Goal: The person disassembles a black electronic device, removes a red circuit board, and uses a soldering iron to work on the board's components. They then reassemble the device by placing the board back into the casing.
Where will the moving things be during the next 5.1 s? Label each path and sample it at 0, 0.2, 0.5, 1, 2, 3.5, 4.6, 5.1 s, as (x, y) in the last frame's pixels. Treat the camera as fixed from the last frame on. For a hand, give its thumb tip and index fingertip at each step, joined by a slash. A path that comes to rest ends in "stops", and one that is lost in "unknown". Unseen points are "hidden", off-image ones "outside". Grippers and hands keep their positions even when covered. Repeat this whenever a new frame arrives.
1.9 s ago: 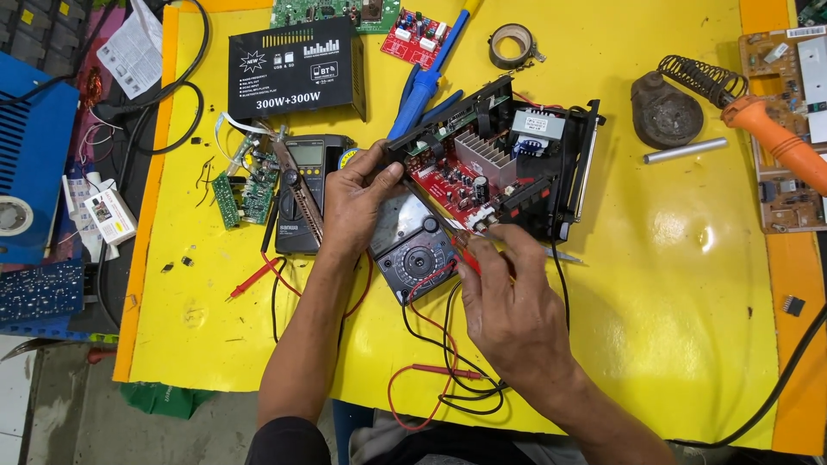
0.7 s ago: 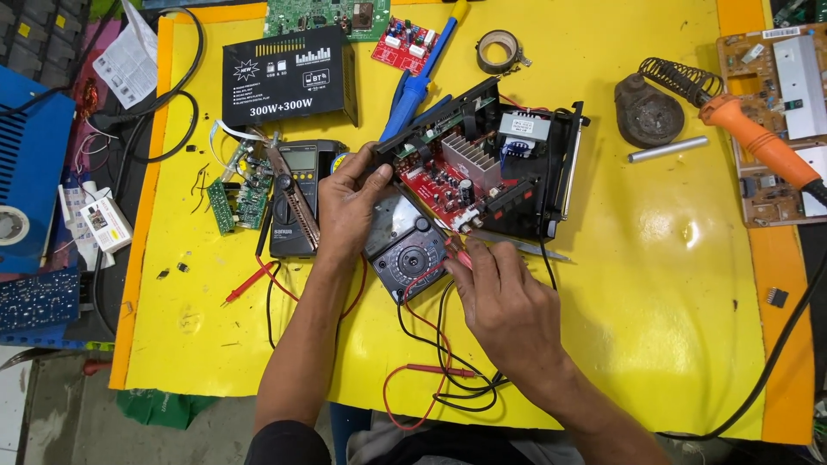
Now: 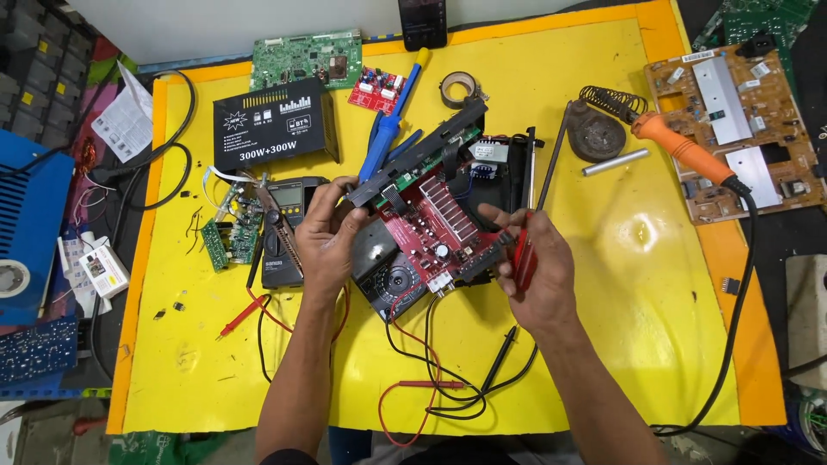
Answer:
red circuit board with black front panel: (432, 217) (435, 221) (442, 224) (432, 264) (423, 272) (435, 272) stops
red-handled screwdriver: (534, 220) (551, 213) (556, 210) (512, 235) (541, 249) (512, 216) (493, 208) (496, 208)
left hand: (360, 206)/(351, 176) (368, 212)/(359, 183) (379, 221)/(368, 186) (370, 190)/(388, 154) (394, 185)/(400, 147) (396, 188)/(402, 151) (407, 194)/(411, 156) (408, 194)/(414, 156)
right hand: (540, 215)/(514, 221) (505, 230)/(520, 221) (506, 237)/(523, 222) (470, 279)/(486, 259) (508, 262)/(523, 210) (529, 231)/(530, 211) (528, 217)/(509, 206) (528, 215)/(510, 202)

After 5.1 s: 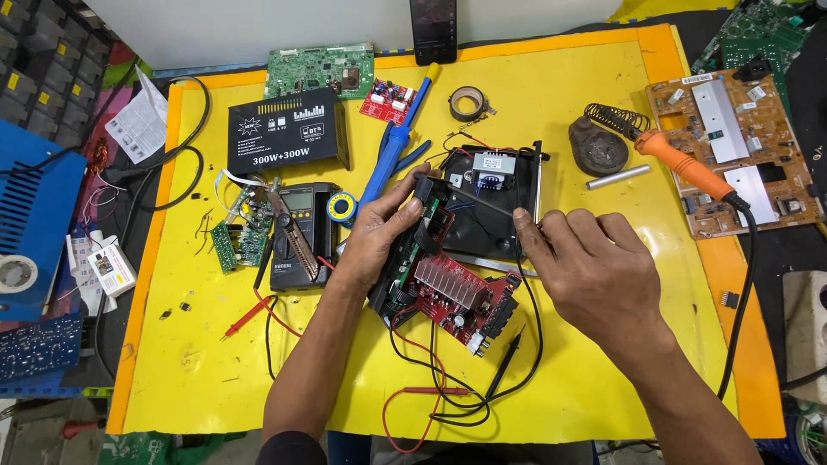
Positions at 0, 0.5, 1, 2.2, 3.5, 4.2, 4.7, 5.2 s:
red circuit board with black front panel: (443, 280) (436, 276) (429, 281) (445, 282) (422, 252) (472, 192) (468, 206) (476, 245)
red-handled screwdriver: (508, 216) (511, 220) (498, 222) (486, 207) (609, 234) (608, 270) stops
left hand: (421, 200)/(426, 165) (405, 192)/(414, 160) (404, 196)/(415, 157) (421, 209)/(422, 165) (371, 180)/(382, 142) (382, 163)/(376, 138) (423, 211)/(458, 216) (443, 254)/(462, 239)
right hand: (539, 223)/(521, 210) (518, 231)/(521, 222) (507, 235)/(497, 216) (510, 211)/(510, 206) (611, 247)/(618, 233) (501, 245)/(495, 234) (490, 242)/(499, 210) (513, 260)/(492, 244)

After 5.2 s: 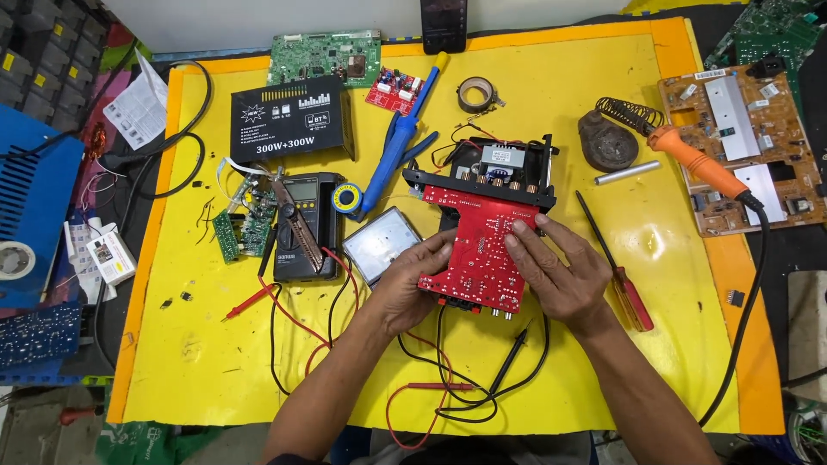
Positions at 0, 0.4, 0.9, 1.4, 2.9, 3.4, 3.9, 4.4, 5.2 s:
left hand: (449, 248)/(467, 232) (454, 258)/(462, 237) (466, 257)/(461, 233) (475, 254)/(464, 232) (483, 265)/(480, 231) (479, 271)/(468, 241) (477, 265)/(480, 240) (474, 262)/(480, 235) (481, 278)/(478, 236)
right hand: (521, 255)/(501, 238) (524, 256)/(500, 240) (542, 266)/(519, 247) (508, 260)/(541, 208) (510, 263)/(534, 221) (538, 253)/(536, 217) (527, 270)/(550, 228) (520, 269)/(543, 228) (510, 272)/(519, 243)

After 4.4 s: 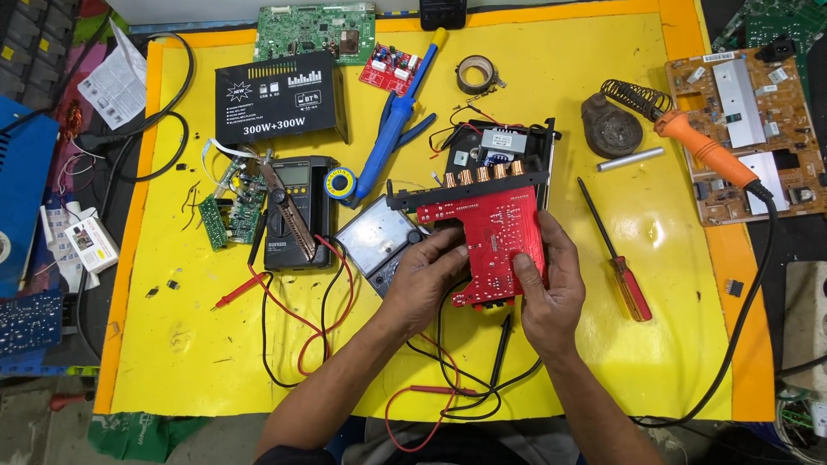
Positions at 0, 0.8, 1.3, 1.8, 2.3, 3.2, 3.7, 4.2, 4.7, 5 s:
orange soldering iron: (695, 139) (695, 139) (695, 139) (705, 140) (640, 241) (560, 227) (583, 220) (550, 252) (538, 258) (563, 258)
thin solder wire: hidden hidden hidden hidden hidden (385, 186) (364, 167) (441, 246) (499, 277) (439, 249)
left hand: (475, 253)/(481, 225) (481, 269)/(478, 226) (467, 270)/(460, 232) (401, 178)/(397, 169) (390, 177)/(386, 176) (373, 198)/(381, 183) (340, 169)/(352, 165) (420, 249)/(427, 245) (479, 285)/(489, 272) (424, 251)/(435, 264)
right hand: (521, 260)/(546, 218) (511, 264)/(521, 233) (510, 263)/(532, 232) (725, 167)/(718, 145) (636, 267)/(667, 254) (543, 262)/(550, 241) (548, 266)/(574, 236) (540, 276)/(551, 272) (526, 279)/(539, 281) (538, 282)/(554, 267)

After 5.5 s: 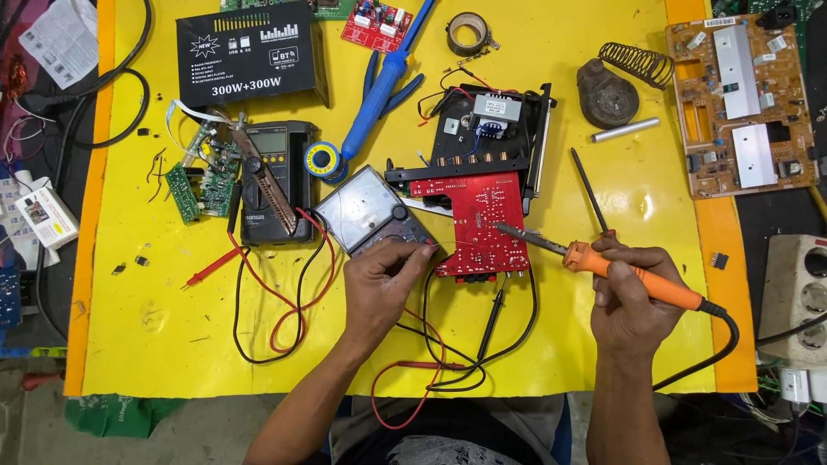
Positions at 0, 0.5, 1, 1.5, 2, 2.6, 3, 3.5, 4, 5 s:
orange soldering iron: (610, 267) (595, 270) (593, 271) (593, 271) (591, 270) (592, 271) (591, 272) (594, 274) (591, 273) (608, 271)
left hand: (429, 251)/(432, 250) (423, 250)/(426, 246) (421, 249)/(426, 246) (421, 250)/(426, 246) (422, 250)/(427, 247) (422, 250)/(426, 245) (421, 251)/(426, 247) (420, 251)/(425, 247) (420, 251)/(425, 246) (347, 181)/(315, 137)
right hand: (616, 266)/(618, 263) (602, 263)/(599, 261) (600, 265)/(595, 264) (600, 267)/(595, 265) (600, 267)/(593, 266) (599, 268)/(592, 267) (599, 266)/(597, 264) (603, 268)/(597, 267) (601, 267)/(595, 268) (622, 272)/(617, 265)

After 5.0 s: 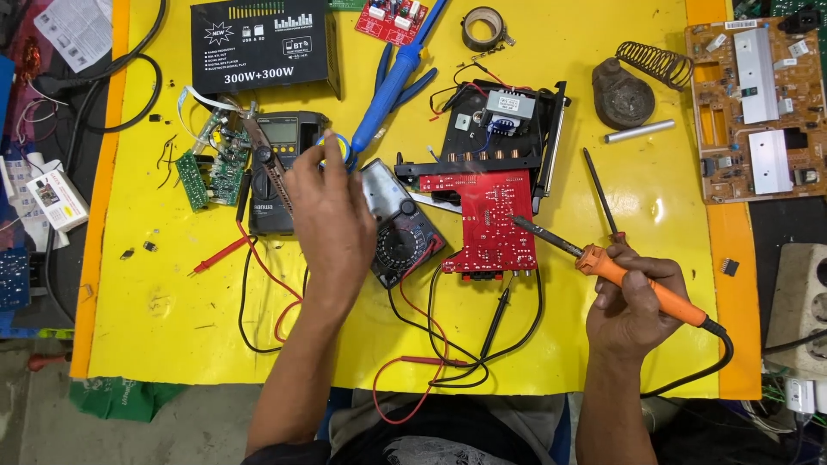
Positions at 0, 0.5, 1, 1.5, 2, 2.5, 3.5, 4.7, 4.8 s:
orange soldering iron: (618, 273) (637, 280) (627, 275) (612, 277) stops
left hand: (358, 173)/(328, 127) (458, 259)/(448, 228) (476, 236)/(483, 231) (475, 236)/(483, 222) (476, 236)/(482, 220) stops
right hand: (633, 275)/(627, 267) (660, 285)/(651, 273) (644, 280)/(638, 268) (625, 278)/(621, 270) (613, 275)/(609, 267) (610, 275)/(607, 267) (608, 269)/(607, 263) (611, 272)/(612, 269) (619, 272)/(615, 270)

